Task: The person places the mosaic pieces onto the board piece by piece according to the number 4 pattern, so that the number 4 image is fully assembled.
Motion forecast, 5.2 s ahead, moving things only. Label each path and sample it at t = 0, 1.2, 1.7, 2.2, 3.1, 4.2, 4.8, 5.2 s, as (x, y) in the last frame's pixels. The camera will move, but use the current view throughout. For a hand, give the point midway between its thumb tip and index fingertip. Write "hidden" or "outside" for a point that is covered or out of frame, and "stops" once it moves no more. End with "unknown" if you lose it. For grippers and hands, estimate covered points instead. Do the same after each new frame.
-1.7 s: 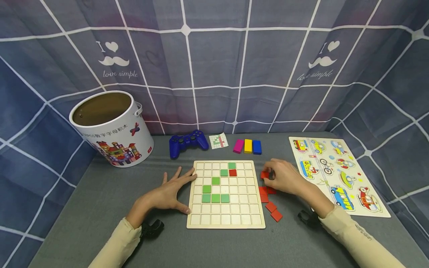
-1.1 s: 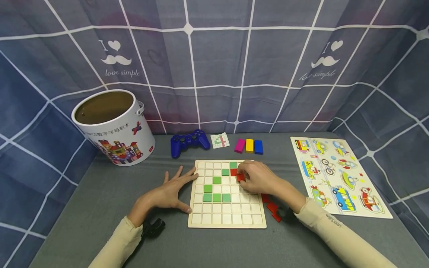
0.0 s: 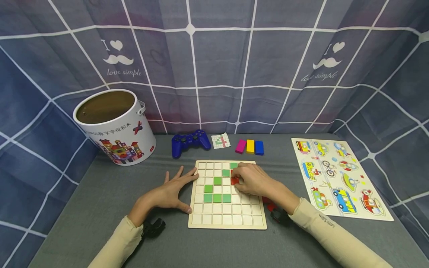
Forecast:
red square mosaic tile: (272, 190) (272, 190) (273, 190) (261, 187) (236, 189) stops
right hand: (234, 184) (262, 189) (272, 193) (259, 190) (235, 192) (261, 195) (265, 188) (265, 189)

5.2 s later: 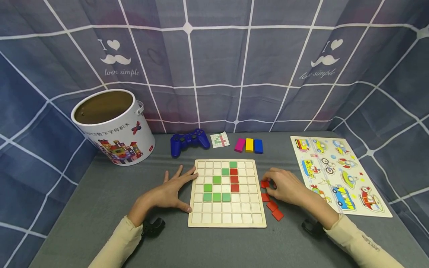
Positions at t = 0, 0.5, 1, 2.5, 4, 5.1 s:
red square mosaic tile: (265, 184) (245, 192) (236, 196) stops
red square mosaic tile: (265, 198) hidden hidden (266, 197) (236, 206) (236, 206)
right hand: (264, 188) (243, 196) (237, 200) (263, 200) (234, 211) (264, 207)

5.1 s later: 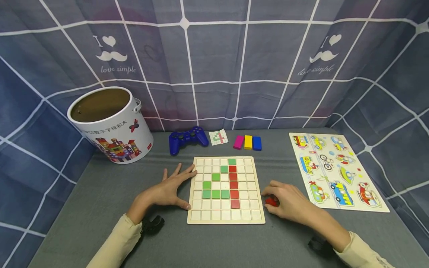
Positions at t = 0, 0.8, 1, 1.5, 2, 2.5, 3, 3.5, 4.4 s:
red square mosaic tile: (271, 202) (272, 198) (270, 196) (266, 192) (244, 207) (236, 214) stops
red square mosaic tile: (276, 212) (276, 212) (276, 212) (276, 212) (276, 212) (276, 212) (276, 212) (276, 212) (261, 199)
right hand: (263, 204) (269, 202) (268, 200) (263, 196) (241, 211) (232, 219) (238, 215) (266, 217) (260, 203)

